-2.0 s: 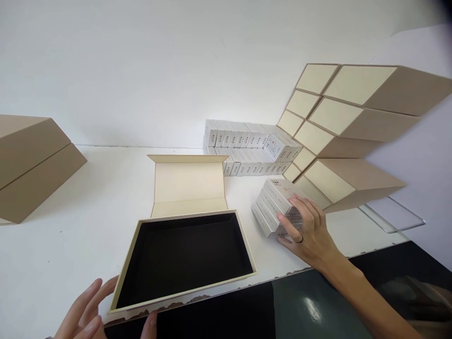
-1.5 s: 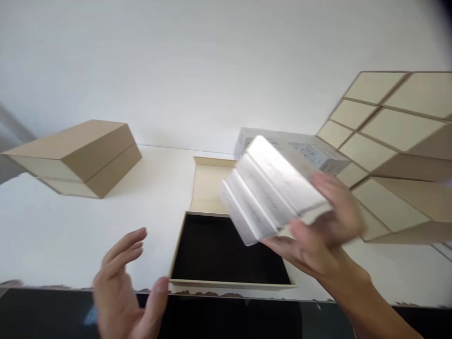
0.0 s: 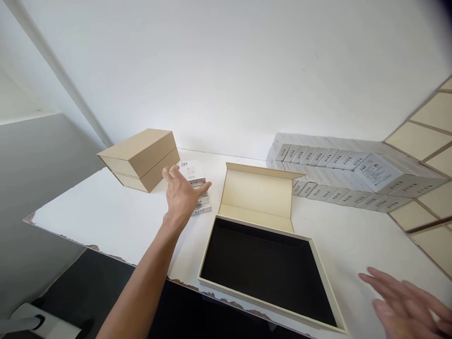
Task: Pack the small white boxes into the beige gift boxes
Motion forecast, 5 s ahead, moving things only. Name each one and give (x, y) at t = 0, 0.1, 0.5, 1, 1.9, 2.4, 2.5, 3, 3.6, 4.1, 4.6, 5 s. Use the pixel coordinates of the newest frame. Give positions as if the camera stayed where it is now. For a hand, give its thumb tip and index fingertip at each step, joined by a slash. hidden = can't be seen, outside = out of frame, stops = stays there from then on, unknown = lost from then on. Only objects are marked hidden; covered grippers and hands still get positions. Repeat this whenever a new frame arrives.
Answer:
small white printed box: (191, 172) (191, 171) (188, 174) (275, 250) (230, 262) (236, 265) (238, 266) (222, 252) hidden hidden hidden hidden
small white printed box: (198, 190) (198, 189) (196, 186) (220, 201) (316, 264) (324, 272) (324, 272) (308, 264) (244, 269) (238, 268) (241, 275) (227, 269)
left hand: (207, 183)/(184, 169) (205, 183)/(183, 170) (197, 189)/(181, 177) (254, 281)/(248, 222) (209, 282)/(235, 247) (233, 308)/(247, 263) (241, 319)/(255, 266) outside/(300, 246) (237, 329)/(254, 262) (230, 307)/(248, 268) (247, 322)/(256, 268) (214, 207)/(198, 177)

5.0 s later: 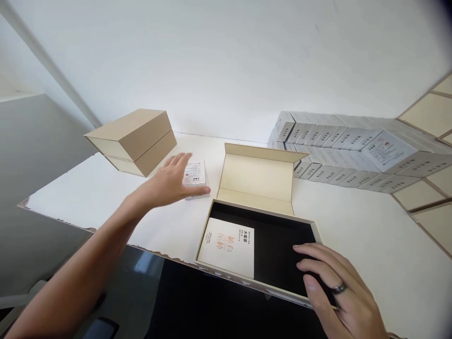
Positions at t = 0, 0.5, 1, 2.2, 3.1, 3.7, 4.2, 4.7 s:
small white printed box: (194, 174) (201, 171) (207, 174) (279, 250) (302, 241) (294, 251) (282, 262) (288, 264)
small white printed box: (196, 195) (196, 195) (196, 195) (196, 195) (196, 195) (196, 195) (196, 195) (203, 181)
left hand: (213, 188)/(195, 158) (209, 187)/(194, 170) (213, 188)/(201, 162) (201, 179)/(187, 175) (292, 255)/(281, 229) (270, 308)/(269, 229) (211, 178)/(194, 170) (215, 187)/(197, 171)
right hand: (307, 275)/(298, 267) (308, 276)/(298, 268) (309, 275)/(299, 270) (286, 270)/(259, 226) (333, 241)/(309, 214) (291, 269)/(275, 226) (273, 295)/(259, 261) (291, 320)/(268, 242)

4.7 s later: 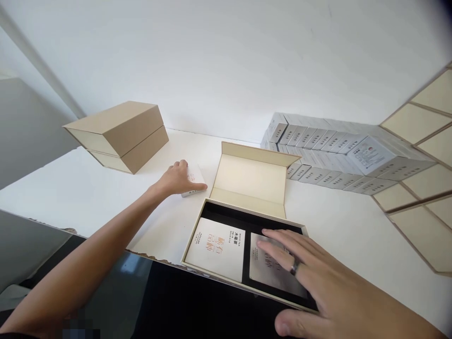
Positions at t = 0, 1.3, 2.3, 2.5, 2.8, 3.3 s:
small white printed box: (216, 249) (216, 249) (216, 249) (216, 249) (216, 249) (228, 254)
small white printed box: (275, 264) (299, 288) hidden hidden hidden hidden
small white printed box: (194, 180) (295, 253) (290, 273) (290, 273) (287, 272) (268, 266)
left hand: (206, 186)/(188, 169) (287, 295)/(291, 236) (265, 305)/(271, 252) (269, 312)/(272, 257) (254, 329)/(262, 242) (229, 298)/(235, 244)
right hand: (276, 319)/(257, 242) (420, 325)/(350, 294) (321, 326)/(311, 261) (309, 319)/(312, 261) (333, 323)/(322, 259) (258, 310)/(248, 261)

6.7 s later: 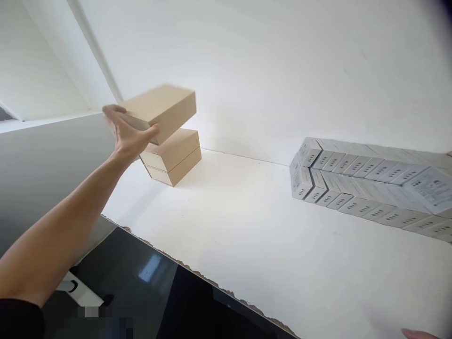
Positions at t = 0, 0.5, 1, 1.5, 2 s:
beige gift box with black lining: (157, 111) (164, 131) (195, 137) stops
left hand: (161, 126)/(129, 115) (162, 137)/(133, 129) (194, 174)/(170, 135) (319, 189)/(300, 177) (312, 182)/(303, 182)

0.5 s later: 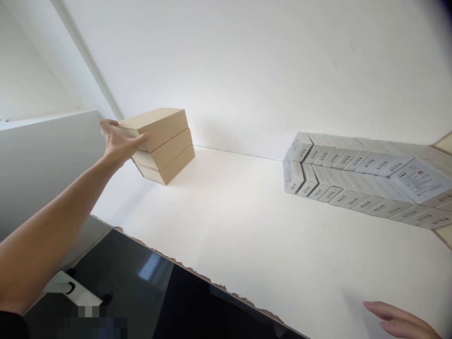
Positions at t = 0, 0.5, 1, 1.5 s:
beige gift box with black lining: (152, 127) (180, 132) stops
left hand: (151, 134)/(120, 125) (184, 171)/(157, 131) (309, 182)/(291, 171) (303, 175)/(295, 176)

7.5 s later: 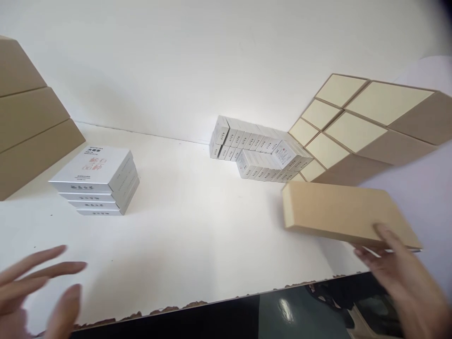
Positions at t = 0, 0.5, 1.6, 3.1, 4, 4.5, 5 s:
beige gift box with black lining: (346, 215) (223, 232) (217, 264) (204, 215) stops
small white printed box: (92, 169) (92, 169) (92, 169) (91, 165) (235, 229) (233, 240) (244, 259)
small white printed box: (92, 197) (92, 197) (92, 197) (114, 183) (190, 247) (185, 248) (191, 248)
right hand: (362, 220)/(368, 227) (260, 249)/(267, 241) (289, 271)/(283, 259) (291, 236)/(274, 223) (239, 253)/(236, 201) (235, 265)/(233, 208) (246, 274)/(244, 216)

